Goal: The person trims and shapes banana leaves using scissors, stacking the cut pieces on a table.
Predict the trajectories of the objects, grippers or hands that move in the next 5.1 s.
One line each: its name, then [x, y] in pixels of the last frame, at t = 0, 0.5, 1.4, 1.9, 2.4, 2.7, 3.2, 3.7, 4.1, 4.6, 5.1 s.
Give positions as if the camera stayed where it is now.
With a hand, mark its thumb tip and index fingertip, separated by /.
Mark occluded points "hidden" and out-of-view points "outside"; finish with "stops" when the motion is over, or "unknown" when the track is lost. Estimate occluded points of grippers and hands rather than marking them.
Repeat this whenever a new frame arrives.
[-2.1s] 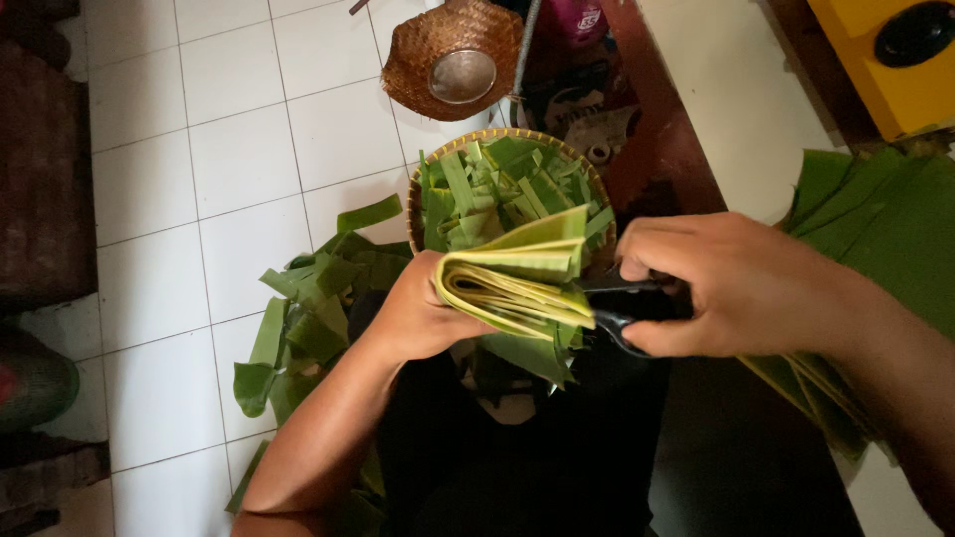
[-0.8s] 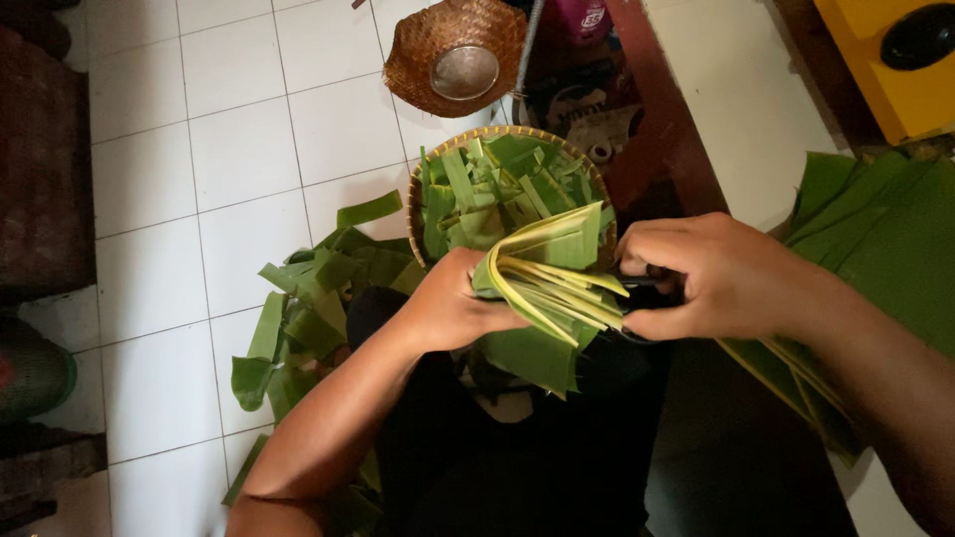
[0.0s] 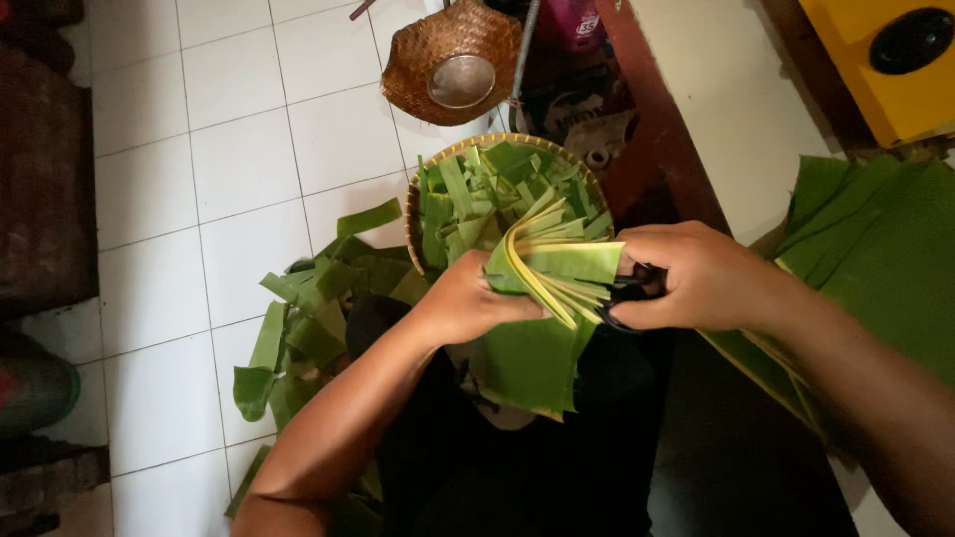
black-handled scissors: [618, 295] [584, 284] [561, 249] [538, 290] [536, 298] [605, 277] [626, 336] [615, 330] [609, 329] [607, 334] [621, 349]
folded bundle of banana leaves: [534, 313] [524, 329] [501, 269] [502, 307] [490, 302] [475, 279] [482, 301] [487, 308] [487, 312] [492, 318] [453, 320]
left hand: [542, 315]/[553, 283] [546, 299]/[546, 284] [547, 391]/[566, 376] [511, 410]/[526, 345] [500, 315]/[499, 300] [478, 306]/[475, 285] [478, 330]/[479, 300] [477, 340]/[479, 309] [475, 342]/[478, 309] [480, 349]/[484, 316] [461, 348]/[462, 297]
right hand: [619, 313]/[610, 275] [603, 303]/[611, 294] [555, 284]/[553, 281] [533, 320]/[541, 310] [526, 333]/[546, 306] [616, 335]/[625, 296] [662, 398]/[653, 334] [653, 392]/[652, 327] [652, 382]/[654, 329] [652, 389]/[658, 335] [675, 416]/[677, 328]

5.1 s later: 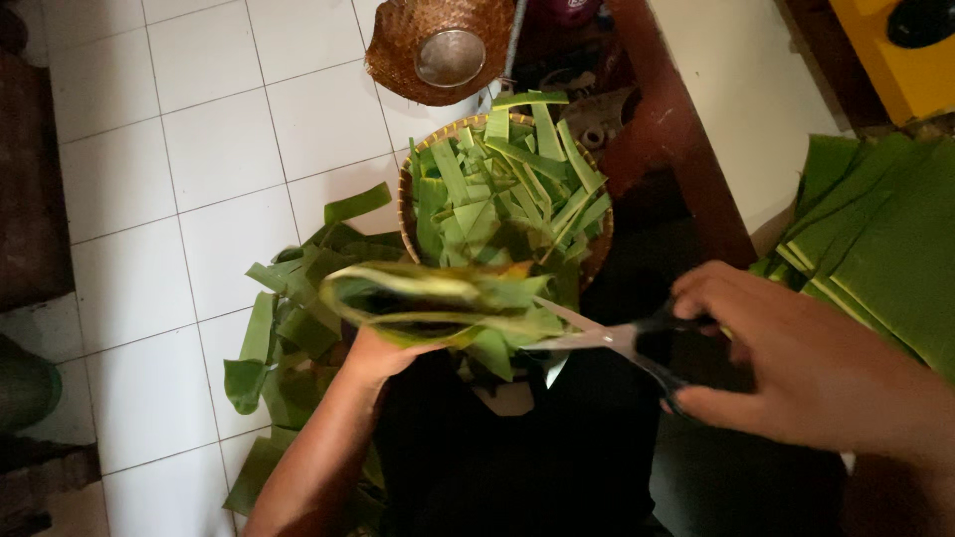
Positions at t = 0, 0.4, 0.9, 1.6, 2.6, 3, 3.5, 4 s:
black-handled scissors: [621, 339] [617, 354] [606, 330] [592, 330] [580, 297] [570, 299] stops
folded bundle of banana leaves: [448, 310] [449, 337] [465, 313] [493, 310] [495, 306] [500, 314] [500, 318] [502, 323]
left hand: [456, 339]/[456, 286] [461, 343]/[463, 303] [461, 330]/[458, 288] [475, 337]/[478, 301] [478, 312]/[485, 277] [484, 303]/[491, 281] [490, 308]/[498, 286] [496, 310]/[501, 296]
right hand: [676, 407]/[679, 316] [675, 425]/[676, 322] [665, 403]/[671, 304] [643, 383]/[651, 313] [622, 340]/[635, 305] [608, 349]/[615, 303] [601, 346]/[604, 301] [594, 341]/[595, 297]

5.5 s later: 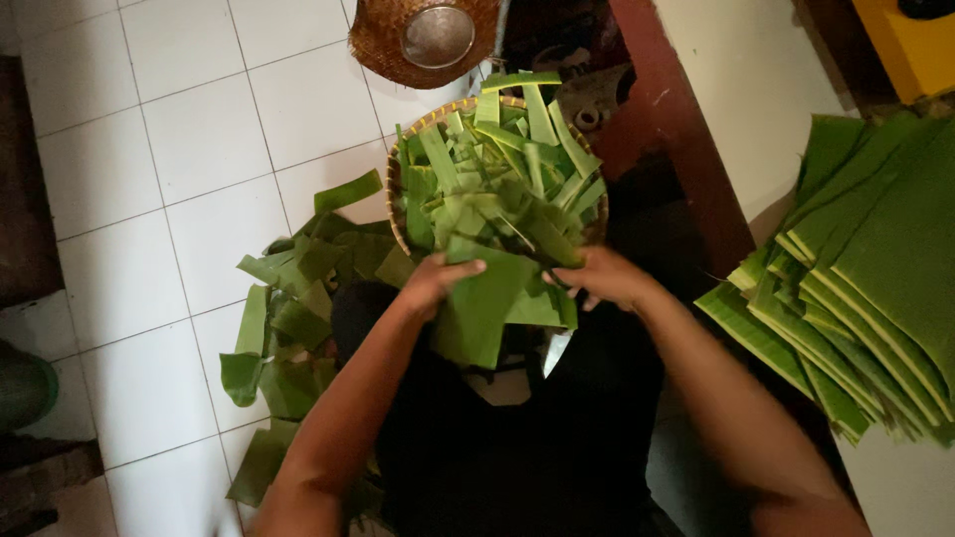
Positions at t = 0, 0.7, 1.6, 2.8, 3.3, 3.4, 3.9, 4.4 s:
black-handled scissors: [546, 265] [513, 227] [574, 296] [527, 331] [515, 330] [514, 330] [515, 324] [513, 302]
folded bundle of banana leaves: [480, 298] [470, 251] [378, 186] [384, 214] [387, 217] [388, 221] [413, 238] [432, 237]
left hand: [480, 263]/[471, 257] [445, 215]/[441, 206] [409, 236]/[409, 211] [436, 272]/[427, 244] [445, 280]/[431, 253] [453, 285]/[439, 259] [453, 291]/[438, 252] [474, 276]/[461, 251]
right hand: [552, 275]/[550, 273] [511, 264]/[527, 232] [570, 335]/[576, 289] [539, 373]/[556, 360] [524, 368]/[552, 352] [522, 370]/[551, 350] [525, 364]/[544, 354] [516, 350]/[538, 329]

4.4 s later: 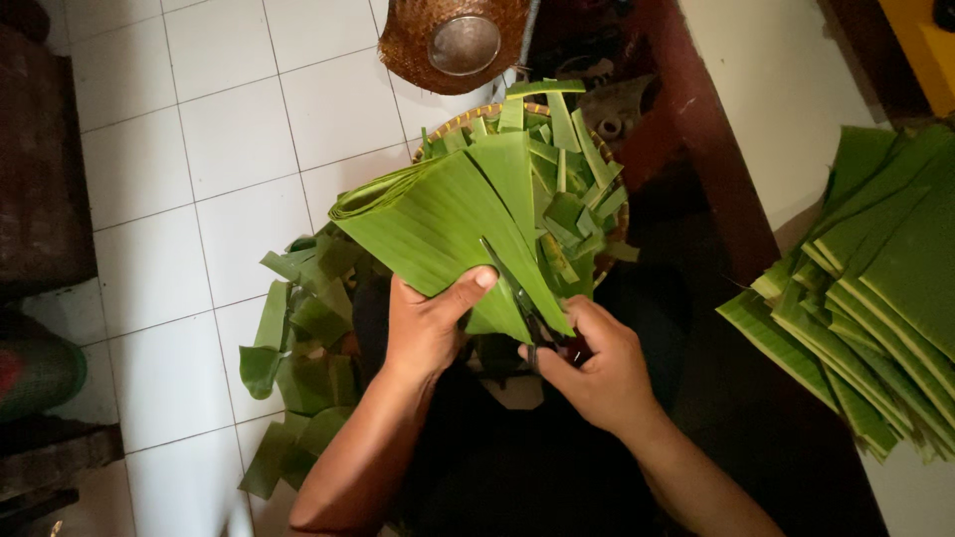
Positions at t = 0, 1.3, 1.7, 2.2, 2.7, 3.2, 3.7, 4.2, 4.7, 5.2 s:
black-handled scissors: [525, 303] [520, 247] [514, 237] [506, 259] [519, 248] [522, 262] [577, 296] [576, 315] [565, 315] [555, 317]
folded bundle of banana leaves: [448, 236] [482, 235] [481, 237] [476, 242] [445, 251] [466, 257] [486, 288] [492, 301] [497, 306] [493, 313]
left hand: [488, 276]/[476, 251] [509, 259]/[506, 246] [504, 255]/[502, 243] [491, 254]/[496, 256] [464, 257]/[459, 241] [491, 273]/[483, 243] [511, 292]/[505, 265] [517, 313]/[517, 282] [523, 322]/[526, 294] [517, 327]/[516, 306]
right hand: [527, 351]/[550, 330] [519, 292]/[529, 278] [514, 271]/[516, 257] [502, 263]/[504, 271] [513, 272]/[504, 265] [523, 292]/[531, 284] [577, 345]/[590, 307] [591, 375]/[599, 321] [586, 367]/[598, 316] [579, 357]/[594, 325]

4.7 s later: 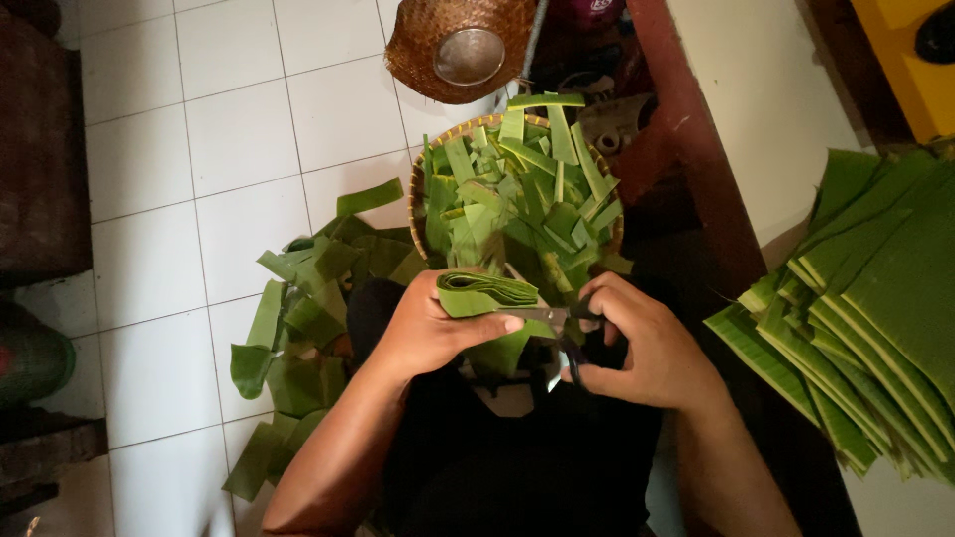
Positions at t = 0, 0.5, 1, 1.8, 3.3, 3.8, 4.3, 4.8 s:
black-handled scissors: [557, 322] [547, 324] [573, 266] [559, 299] [553, 343] [547, 339] [570, 309] [549, 321]
folded bundle of banana leaves: [489, 310] [486, 318] [484, 297] [514, 295] [491, 332] [488, 331] [484, 317] [475, 311]
left hand: [514, 327]/[518, 300] [509, 332]/[509, 311] [511, 297]/[511, 278] [506, 309]/[500, 264] [502, 348]/[497, 327] [501, 340]/[495, 323] [496, 302]/[493, 281] [391, 271]/[469, 254]
right hand: [575, 375]/[588, 324] [568, 364]/[585, 333] [570, 292]/[554, 312] [540, 319]/[561, 311] [565, 399]/[583, 351] [555, 388]/[576, 348] [561, 341]/[571, 332] [526, 353]/[542, 313]

